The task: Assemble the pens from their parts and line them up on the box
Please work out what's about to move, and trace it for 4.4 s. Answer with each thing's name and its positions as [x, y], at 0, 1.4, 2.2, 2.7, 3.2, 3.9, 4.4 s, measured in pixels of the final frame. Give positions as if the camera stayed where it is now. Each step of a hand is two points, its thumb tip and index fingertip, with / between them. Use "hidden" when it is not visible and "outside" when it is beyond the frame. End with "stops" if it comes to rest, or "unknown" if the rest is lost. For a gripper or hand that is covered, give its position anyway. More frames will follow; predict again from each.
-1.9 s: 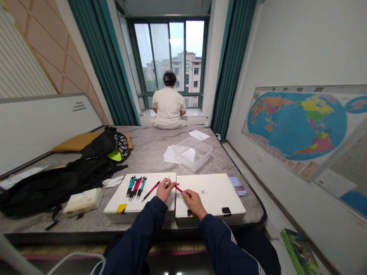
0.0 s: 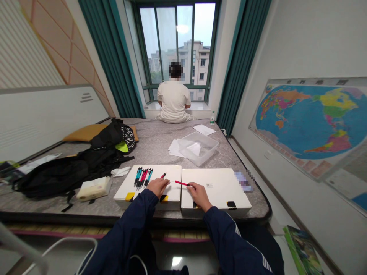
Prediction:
left hand: [169, 184]/[169, 184] [175, 193]/[180, 183] [179, 192]/[181, 185] [175, 194]/[180, 186] [177, 186]/[179, 184] stops
right hand: [189, 187]/[187, 186] [188, 185]/[188, 191] [188, 185]/[189, 193] [187, 185]/[188, 192] [191, 183]/[192, 192] [189, 184]/[191, 191] [189, 185]/[190, 185]

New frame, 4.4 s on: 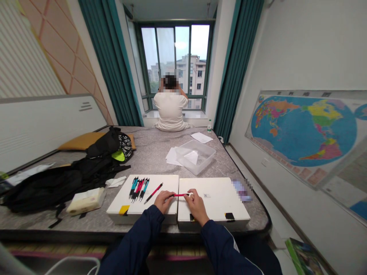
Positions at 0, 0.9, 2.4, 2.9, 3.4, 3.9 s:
red pen with black grip: [179, 195] [179, 196] [179, 192] [179, 195] [178, 196] [174, 186]
left hand: [173, 197]/[176, 195] [174, 199]/[176, 196] [172, 194]/[179, 192] [174, 195]/[178, 193] [171, 199]/[177, 193] [174, 189]/[175, 187]
right hand: [186, 195]/[187, 196] [187, 196]/[186, 197] [197, 194]/[197, 193] [193, 194]/[192, 194] [191, 191]/[188, 195] [191, 191]/[187, 188]

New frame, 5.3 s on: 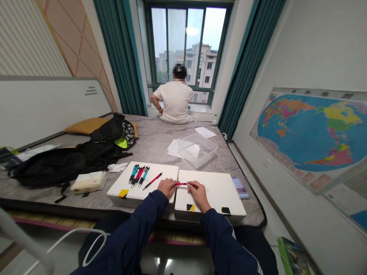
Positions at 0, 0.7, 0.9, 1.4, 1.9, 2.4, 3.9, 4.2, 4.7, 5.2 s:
red pen with black grip: [180, 184] [179, 184] [179, 185] [179, 190] [177, 194] [177, 189] [159, 180] [157, 182] [152, 180] [152, 180]
left hand: [178, 185]/[179, 183] [177, 185]/[179, 183] [178, 186]/[180, 184] [179, 186]/[180, 183] [179, 185]/[180, 183] [178, 186]/[180, 184] [160, 180]/[161, 179] [161, 182]/[162, 177] [136, 169]/[133, 166] [138, 171]/[133, 171]
right hand: [189, 184]/[187, 183] [189, 184]/[187, 187] [189, 183]/[188, 190] [189, 183]/[188, 191] [189, 183]/[188, 188] stops

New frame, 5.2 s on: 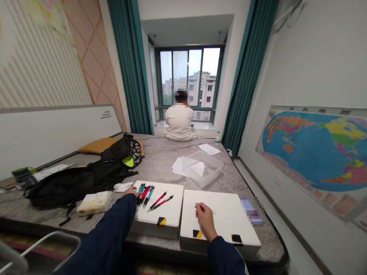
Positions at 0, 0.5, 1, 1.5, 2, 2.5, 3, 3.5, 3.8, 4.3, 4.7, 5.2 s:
teal pen with black grip: [139, 190] [171, 182] [175, 205] [189, 206] [189, 206] [188, 206] [187, 207] [188, 201] [198, 213] [196, 208] [196, 209] [198, 206]
left hand: [143, 192]/[138, 191] [167, 189]/[169, 187] [171, 207]/[173, 205] [187, 206]/[188, 204] [184, 209]/[183, 207] [182, 204]/[181, 205] [181, 204]/[180, 207] [137, 191]/[135, 188] [135, 195]/[128, 194] [135, 196]/[128, 194] [133, 196]/[128, 194] [128, 188]/[126, 186]
right hand: [197, 204]/[195, 210] [197, 204]/[195, 212] [196, 205]/[195, 212] [200, 202]/[198, 213] [200, 204]/[199, 212] [198, 204]/[197, 213] [198, 204]/[198, 213] [203, 202]/[201, 211] [213, 217]/[209, 213] [208, 215]/[206, 210] [209, 215]/[206, 210] [211, 210]/[208, 212]

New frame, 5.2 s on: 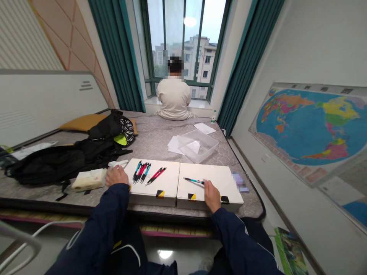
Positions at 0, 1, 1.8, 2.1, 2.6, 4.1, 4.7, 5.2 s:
teal pen with black grip: [194, 180] [177, 175] [177, 174] [176, 174] [171, 174] [173, 173] [173, 172] [166, 170]
left hand: [123, 166]/[120, 164] [177, 172]/[176, 173] [176, 172]/[176, 173] [176, 172]/[175, 173] [171, 170]/[170, 173] [178, 174]/[176, 176] [177, 173]/[176, 175] [169, 169]/[171, 171]
right hand: [206, 184]/[203, 185] [189, 177]/[188, 179] [188, 178]/[188, 181] [187, 180]/[188, 181] [190, 180]/[190, 180] [183, 190]/[183, 189] [188, 186]/[186, 184] [175, 178]/[174, 179]

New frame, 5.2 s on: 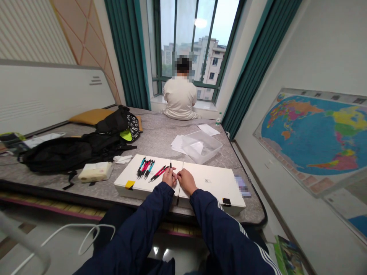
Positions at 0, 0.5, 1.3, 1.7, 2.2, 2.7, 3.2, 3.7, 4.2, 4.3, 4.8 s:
teal pen with black grip: [171, 169] [172, 168] [182, 176] [181, 175] [181, 174] [182, 176] [184, 177] [183, 176] [183, 175] [182, 175] [179, 173]
left hand: [174, 168]/[176, 170] [174, 169]/[176, 171] [185, 177]/[185, 175] [184, 176]/[184, 174] [185, 176]/[185, 174] [186, 178]/[184, 176] [184, 176]/[186, 179] [186, 178]/[183, 178] [183, 175]/[185, 178] [182, 174]/[184, 177] [179, 172]/[182, 175]
right hand: [178, 178]/[178, 179] [185, 176]/[183, 178] [197, 170]/[196, 173] [195, 179]/[194, 176] [202, 170]/[202, 171] [188, 166]/[193, 177] [187, 169]/[189, 175] [185, 170]/[190, 174] [187, 169]/[189, 171] [192, 167]/[192, 169] [199, 174]/[197, 174]

